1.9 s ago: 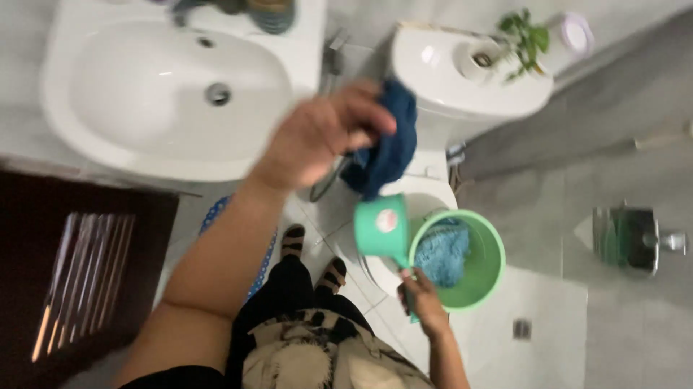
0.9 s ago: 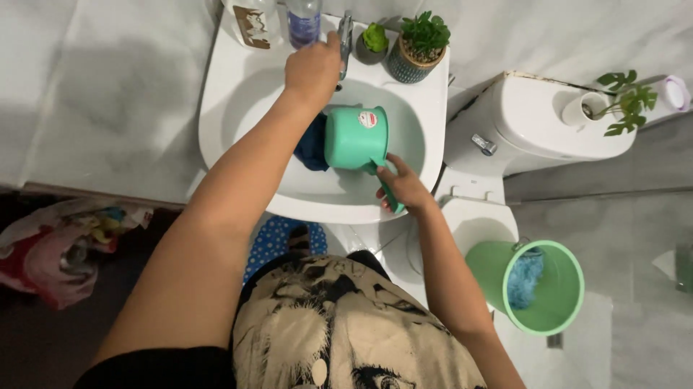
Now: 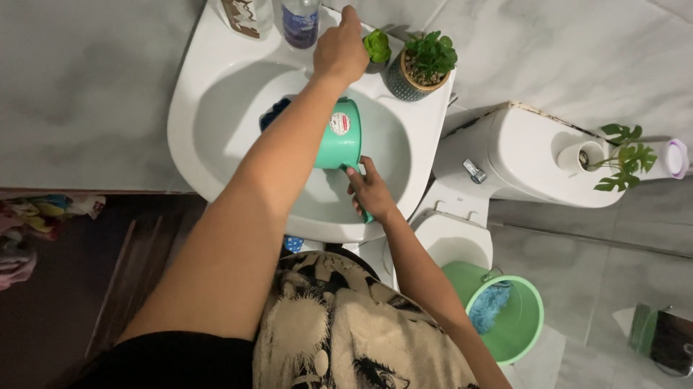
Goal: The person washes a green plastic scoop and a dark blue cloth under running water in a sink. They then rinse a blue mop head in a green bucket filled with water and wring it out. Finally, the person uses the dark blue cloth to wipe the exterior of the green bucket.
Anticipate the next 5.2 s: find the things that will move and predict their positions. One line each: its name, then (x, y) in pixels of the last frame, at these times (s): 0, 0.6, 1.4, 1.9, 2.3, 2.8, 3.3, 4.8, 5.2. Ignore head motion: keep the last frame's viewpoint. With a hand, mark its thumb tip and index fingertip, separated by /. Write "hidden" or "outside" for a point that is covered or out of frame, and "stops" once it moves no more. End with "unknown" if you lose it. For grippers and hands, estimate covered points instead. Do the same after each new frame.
green plastic scoop: (340, 138) (352, 138) (333, 146) (352, 157) (346, 155) (347, 170) (355, 139) (382, 145) (366, 156)
dark blue cloth: (275, 113) (275, 113) (273, 138) (317, 140) (320, 156) (308, 120) (331, 138) (330, 134) (294, 155)
left hand: (352, 45)/(351, 23) (370, 36)/(368, 26) (276, 119)/(266, 115) (346, 164)/(347, 132) (334, 102)/(328, 97) (346, 145)/(340, 116) (340, 99)/(332, 97) (373, 154)/(374, 136) (346, 108)/(342, 110)
right hand: (349, 169)/(354, 162) (355, 169)/(360, 160) (356, 177)/(354, 172) (358, 177)/(351, 173) (354, 175)/(345, 172) (350, 169)/(342, 165) (361, 163)/(353, 164) (380, 172)/(376, 180) (359, 182)/(367, 190)

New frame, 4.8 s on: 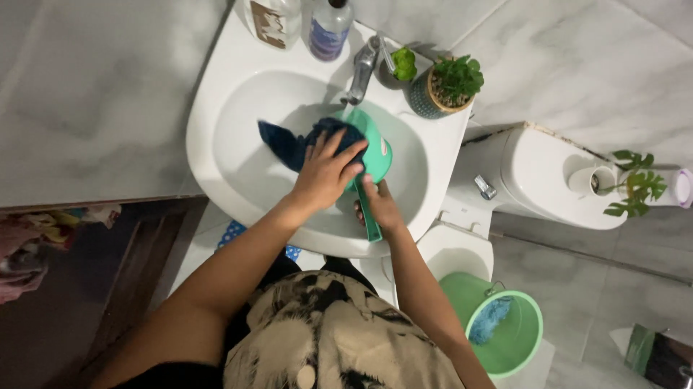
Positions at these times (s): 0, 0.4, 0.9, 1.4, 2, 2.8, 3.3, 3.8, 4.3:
green plastic scoop: (370, 149) (355, 160) (363, 159) (360, 150) (370, 132) (351, 135) (357, 151) (349, 147) (350, 140)
dark blue cloth: (316, 140) (282, 160) (327, 138) (323, 159) (335, 116) (319, 155) (315, 124) (296, 159) (314, 154)
left hand: (360, 159)/(361, 140) (334, 114)/(331, 115) (358, 179)/(365, 155) (319, 130)/(314, 130) (341, 111)/(336, 95) (352, 154)/(363, 142) (348, 146)/(347, 146) (334, 172)/(340, 169) (351, 157)/(354, 154)
right hand: (369, 176)/(366, 183) (349, 185)/(356, 193) (350, 192)/(349, 197) (358, 181)/(364, 179) (382, 177)/(398, 147) (364, 174)/(382, 153) (366, 174)/(381, 155) stops

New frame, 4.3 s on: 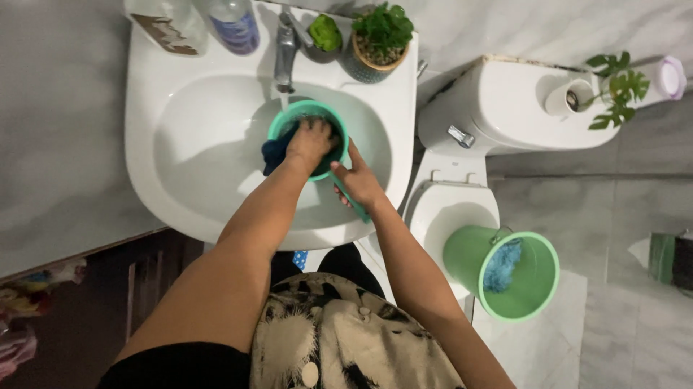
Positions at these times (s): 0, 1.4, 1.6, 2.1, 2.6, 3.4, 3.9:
green plastic scoop: (312, 128) (318, 132) (313, 130) (314, 148) (324, 124) (322, 133) (321, 133)
dark blue cloth: (284, 146) (294, 143) (252, 128) (268, 147) (308, 146) (293, 145) (283, 133)
left hand: (323, 142)/(326, 138) (283, 115)/(281, 105) (234, 110)/(220, 92) (265, 160)/(261, 132) (309, 179)/(316, 128) (275, 93)/(269, 97) (321, 156)/(304, 121)
right hand: (336, 164)/(348, 141) (322, 165)/(352, 129) (329, 180)/(332, 156) (350, 168)/(342, 171) (336, 154)/(329, 155) (320, 161)/(321, 172) (320, 167)/(319, 176)

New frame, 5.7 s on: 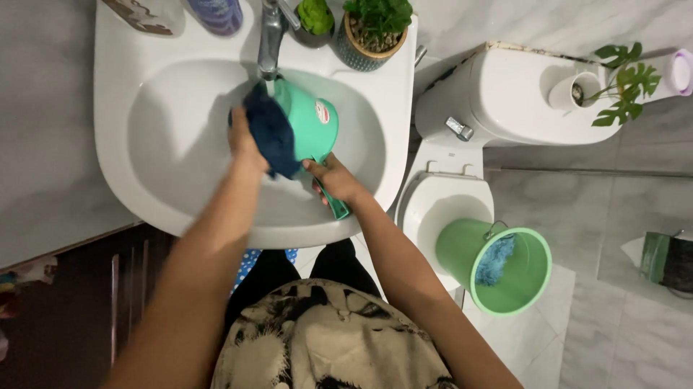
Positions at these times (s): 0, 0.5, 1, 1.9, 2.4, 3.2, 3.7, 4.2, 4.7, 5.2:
green plastic scoop: (309, 123) (320, 123) (321, 124) (313, 111) (311, 101) (311, 93) (313, 94) (320, 96) (316, 102) (317, 91)
dark blue cloth: (271, 130) (279, 111) (292, 99) (272, 117) (300, 155) (291, 140) (281, 137) (284, 135) (285, 139) (279, 136)
left hand: (241, 106)/(245, 108) (316, 138)/(288, 101) (307, 138)/(317, 111) (238, 91)/(237, 90) (321, 181)/(342, 167) (334, 168)/(335, 153) (328, 157)/(339, 149) (322, 155)/(343, 143) (325, 172)/(350, 157) (336, 185)/(348, 178)
right hand: (307, 164)/(314, 164) (313, 162)/(315, 162) (312, 163)/(311, 160) (335, 129)/(321, 154) (337, 127)/(337, 129) (334, 125)/(336, 133) (345, 124)/(341, 149) (356, 120)/(342, 145) (342, 124)/(344, 144) (349, 117)/(346, 131)

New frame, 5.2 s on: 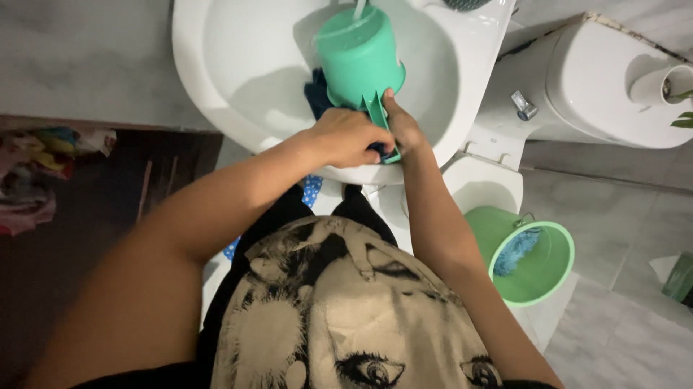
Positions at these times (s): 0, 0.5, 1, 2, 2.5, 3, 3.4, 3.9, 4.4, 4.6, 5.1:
green plastic scoop: (360, 58) (381, 86) (363, 92) (340, 127) (338, 123) (334, 115) (362, 146) (347, 140) (348, 147) (353, 149) (354, 135)
dark blue cloth: (321, 95) (315, 104) (321, 93) (293, 94) (291, 87) (337, 53) (319, 81) (294, 94) (295, 97) (290, 97) (328, 86)
left hand: (371, 155)/(384, 150) (304, 71)/(299, 64) (313, 60)/(309, 57) (368, 47)/(351, 54) (365, 38)/(349, 45) (349, 42)/(340, 55) (308, 57)/(301, 41) (354, 48)/(335, 59) (331, 28)/(327, 36) (314, 19)/(325, 36) (343, 50)/(333, 41)
right hand: (389, 89)/(381, 106) (393, 107)/(393, 95) (361, 94)/(382, 66) (360, 101)/(370, 66) (360, 91)/(368, 62) (364, 96)/(372, 65) (378, 111)/(373, 92) (358, 98)/(361, 87) (360, 110)/(358, 97) (364, 121)/(355, 92) (367, 108)/(358, 89)

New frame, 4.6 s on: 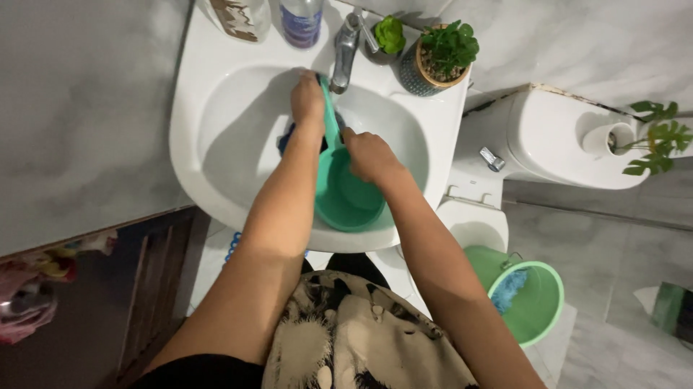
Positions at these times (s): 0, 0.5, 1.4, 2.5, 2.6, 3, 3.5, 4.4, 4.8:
green plastic scoop: (349, 187) (350, 175) (364, 140) (343, 140) (345, 131) (323, 128) (338, 127) (360, 132) (360, 149)
dark blue cloth: (289, 139) (324, 129) (303, 97) (288, 132) (289, 125) (333, 161) (296, 145) (316, 134) (333, 125)
left hand: (312, 73)/(322, 86) (338, 99)/(329, 90) (293, 76)/(290, 57) (330, 137)/(329, 125) (331, 135)/(326, 123) (357, 120)/(346, 106) (349, 138)/(337, 130) (327, 131)/(298, 142) (347, 156)/(325, 151)
right hand: (358, 161)/(349, 135) (362, 151)/(353, 134) (402, 148)/(404, 139) (357, 141)/(371, 141) (358, 139)/(374, 141) (358, 139)/(374, 147) (365, 139)/(378, 146) (368, 173)/(374, 163) (389, 139)/(383, 151)

